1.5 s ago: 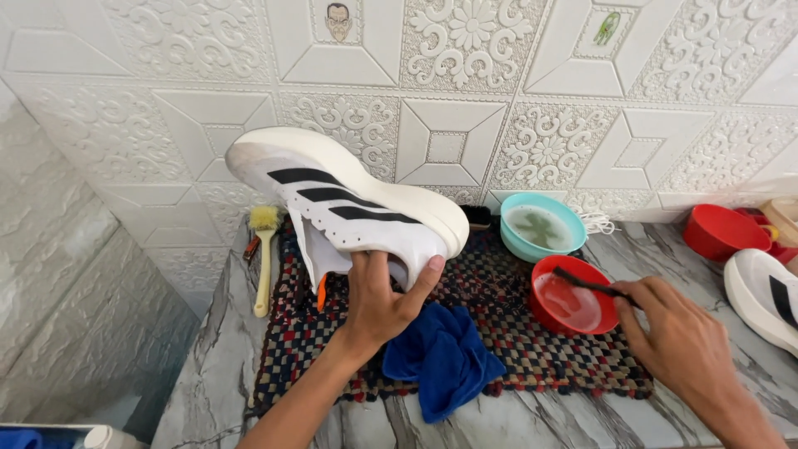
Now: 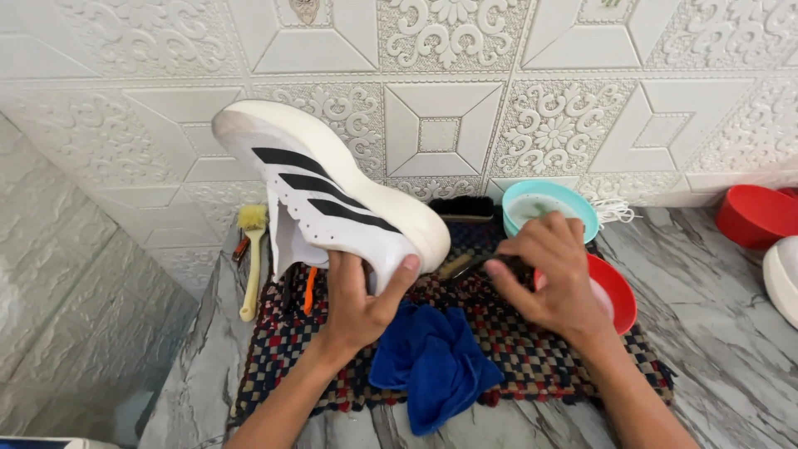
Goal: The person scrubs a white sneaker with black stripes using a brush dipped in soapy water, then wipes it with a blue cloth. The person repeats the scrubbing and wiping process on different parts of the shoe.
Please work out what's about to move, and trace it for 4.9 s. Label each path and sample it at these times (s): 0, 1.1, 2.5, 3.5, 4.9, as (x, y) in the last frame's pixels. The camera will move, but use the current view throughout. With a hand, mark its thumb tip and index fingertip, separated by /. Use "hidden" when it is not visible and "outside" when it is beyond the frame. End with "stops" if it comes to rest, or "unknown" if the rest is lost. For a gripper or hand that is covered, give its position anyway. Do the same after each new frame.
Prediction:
white sneaker with black stripes: (330, 193) (317, 201) (331, 204) (330, 207) (316, 210)
small black scrubbing brush: (486, 262) (566, 192) (476, 242) (470, 235) (474, 228)
left hand: (418, 261)/(376, 209) (413, 265)/(356, 205) (405, 246)/(380, 232) (387, 240)/(361, 207) (355, 224)/(338, 194)
right hand: (486, 263)/(497, 258) (579, 212)/(591, 197) (467, 236)/(488, 233) (455, 233)/(483, 232) (465, 223)/(477, 231)

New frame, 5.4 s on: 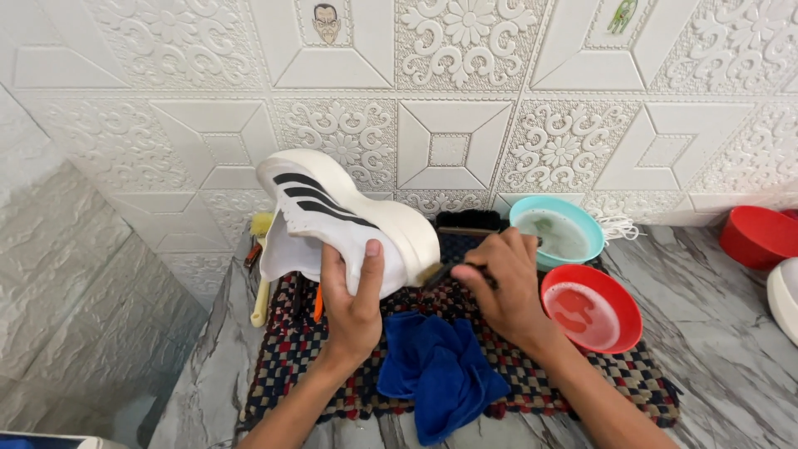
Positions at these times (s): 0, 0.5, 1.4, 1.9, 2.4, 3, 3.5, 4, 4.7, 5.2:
white sneaker with black stripes: (344, 221) (336, 219) (345, 213) (349, 217) (356, 213) (354, 204) (350, 218) (348, 217) (342, 215) (351, 214)
small black scrubbing brush: (464, 266) (484, 248) (571, 194) (568, 218) (574, 219) (582, 223) (620, 301) (552, 270) (498, 231) (491, 244)
left hand: (376, 239)/(365, 217) (373, 238)/(363, 214) (406, 254)/(381, 224) (410, 255)/(383, 228) (423, 259)/(398, 237) (423, 274)/(395, 235) (419, 276)/(392, 230) (414, 272)/(384, 222) (400, 250)/(380, 214) (410, 261)/(392, 228)
right hand: (454, 265)/(469, 266) (471, 250)/(486, 253) (579, 209)/(578, 196) (573, 228)/(567, 216) (581, 227)/(578, 219) (595, 222)/(590, 228) (639, 318)/(641, 303) (564, 286)/(559, 269) (476, 232)/(494, 235) (475, 244)/(495, 244)

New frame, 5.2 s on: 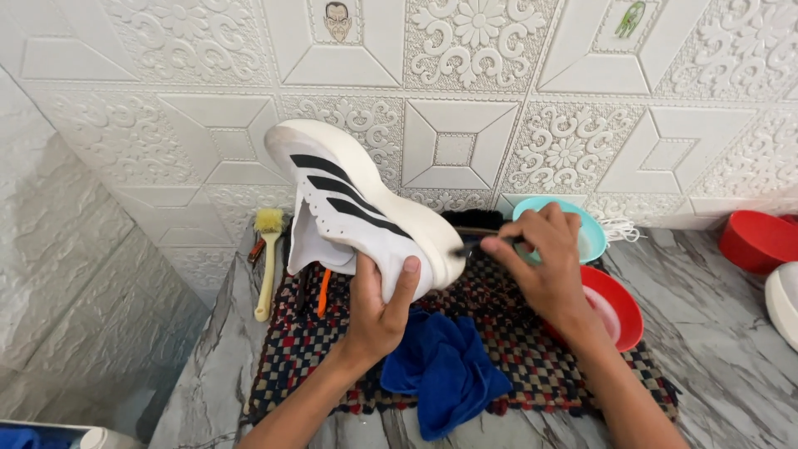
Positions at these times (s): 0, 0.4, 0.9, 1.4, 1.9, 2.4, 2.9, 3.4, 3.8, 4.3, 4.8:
white sneaker with black stripes: (359, 208) (357, 208) (366, 207) (362, 212) (358, 216) (375, 210) (363, 199) (363, 202) (378, 206) (380, 204) (378, 192)
small black scrubbing brush: (496, 242) (503, 230) (488, 255) (494, 244) (506, 229) (476, 275) (470, 267) (487, 248) (488, 239) (487, 229) (490, 231)
left hand: (417, 256)/(399, 224) (421, 255)/(404, 237) (422, 276)/(409, 248) (404, 259)/(381, 214) (407, 252)/(394, 228) (413, 252)/(405, 240) (403, 245)/(398, 227) (412, 252)/(406, 228) (421, 260)/(411, 238) (430, 271)/(415, 259) (432, 273)/(417, 271)
right hand: (480, 241)/(499, 243) (486, 232)/(510, 231) (471, 256)/(490, 257) (474, 247)/(491, 247) (475, 227)/(498, 231) (450, 280)/(472, 269) (445, 266)/(477, 263) (464, 245)/(488, 245) (466, 237)/(489, 242) (463, 229)/(487, 236) (467, 221)/(491, 232)

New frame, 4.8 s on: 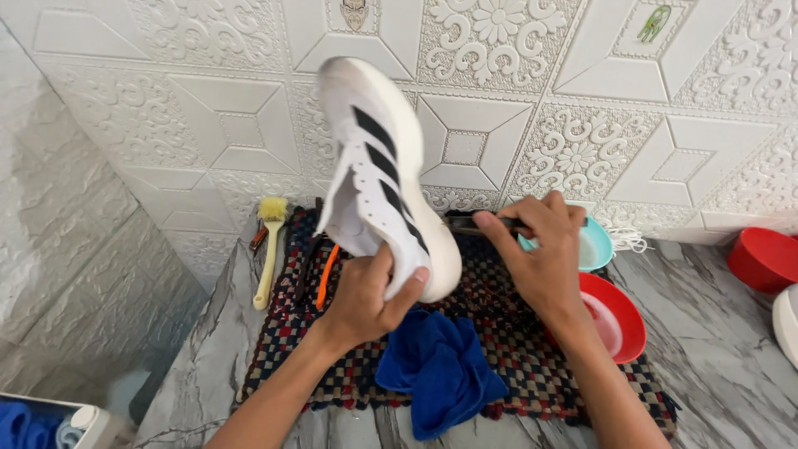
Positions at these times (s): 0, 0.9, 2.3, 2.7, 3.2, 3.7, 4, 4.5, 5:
white sneaker with black stripes: (384, 185) (358, 178) (342, 169) (336, 200) (342, 209) stops
small black scrubbing brush: (496, 229) (481, 244) (524, 208) (600, 217) (586, 234) (588, 215) (603, 201) (604, 212) (599, 210)
left hand: (435, 270)/(420, 267) (423, 225)/(403, 218) (402, 229)/(392, 209) (386, 249)/(369, 245) (401, 257)/(386, 245) (399, 254)/(382, 242) (391, 252)/(379, 236) (388, 249)/(371, 228) (398, 255)/(377, 237)
right hand: (474, 218)/(497, 230) (464, 239)/(484, 247) (525, 224)/(531, 207) (610, 225)/(602, 218) (595, 239)/(594, 242) (603, 228)/(597, 219) (619, 216)/(613, 210) (621, 224)/(614, 222) (614, 223)/(609, 217)

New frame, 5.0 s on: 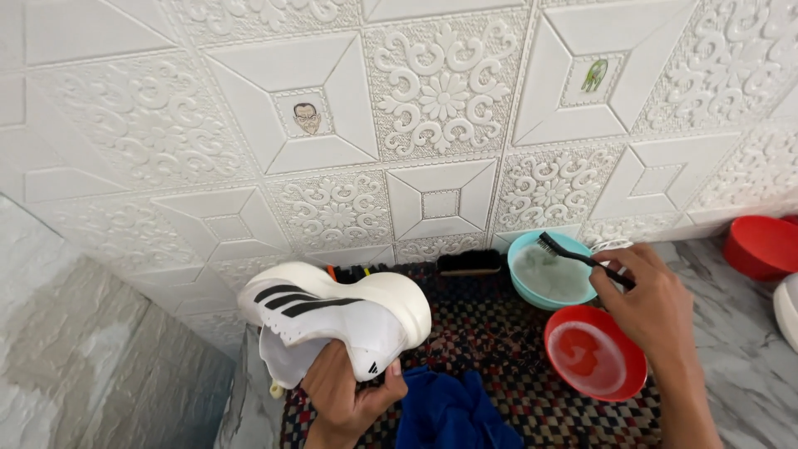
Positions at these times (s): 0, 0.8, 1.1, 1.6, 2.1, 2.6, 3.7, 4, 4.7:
white sneaker with black stripes: (334, 318) (334, 320) (333, 320) (334, 326) (312, 332) (326, 345) (359, 315) (360, 317) (364, 321)
small black scrubbing brush: (582, 258) (571, 266) (571, 267) (570, 265) (606, 302) (619, 350) (489, 311) (496, 296) (471, 362)
left hand: (393, 360)/(372, 341) (396, 355)/(378, 344) (394, 355)/(377, 338) (398, 359)/(380, 341) (382, 346)/(368, 342) (408, 368)/(380, 363) (435, 351)/(407, 347) (425, 353)/(404, 338) (426, 363)/(402, 354)
right hand: (599, 271)/(594, 262) (587, 278)/(579, 272) (586, 279)/(579, 273) (585, 278)/(578, 270) (619, 316)/(623, 304) (653, 374)/(648, 354) (475, 326)/(504, 306) (480, 301)/(517, 291) (462, 376)/(487, 346)

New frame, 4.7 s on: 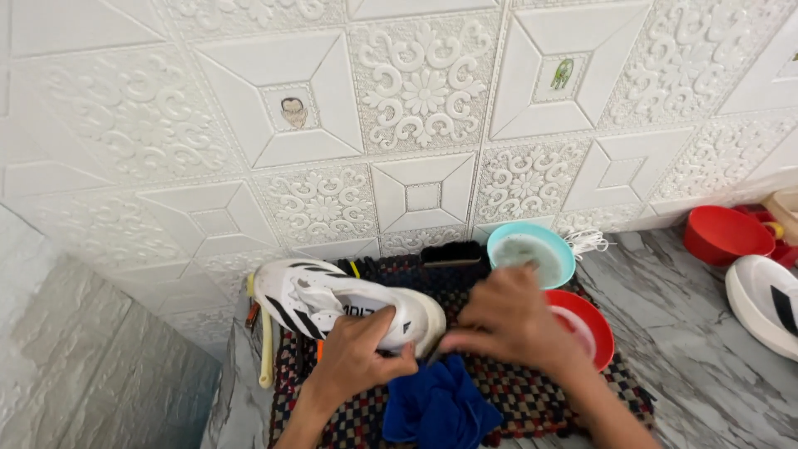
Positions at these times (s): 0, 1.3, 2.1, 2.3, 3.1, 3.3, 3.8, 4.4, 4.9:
white sneaker with black stripes: (349, 306) (305, 308) (237, 297) (263, 290) (357, 261) (340, 264) (298, 267) (296, 280) (312, 279)
small black scrubbing brush: (451, 339) (547, 248) (586, 301) (595, 322) (491, 312) (429, 278) (433, 293) (422, 299) (428, 292)
left hand: (409, 344)/(386, 335) (359, 300)/(341, 279) (158, 340)/(166, 306) (196, 332)/(216, 267) (426, 306)/(414, 298) (404, 292)/(400, 298) (372, 289)/(363, 274) (366, 290)/(359, 283) (384, 298)/(376, 289)
right hand: (442, 352)/(466, 325) (565, 259)/(556, 249) (596, 317)/(597, 299) (614, 342)/(612, 326) (488, 332)/(484, 300) (447, 306)/(434, 278) (438, 313)/(432, 290) (431, 319)/(421, 293) (440, 310)/(427, 286)

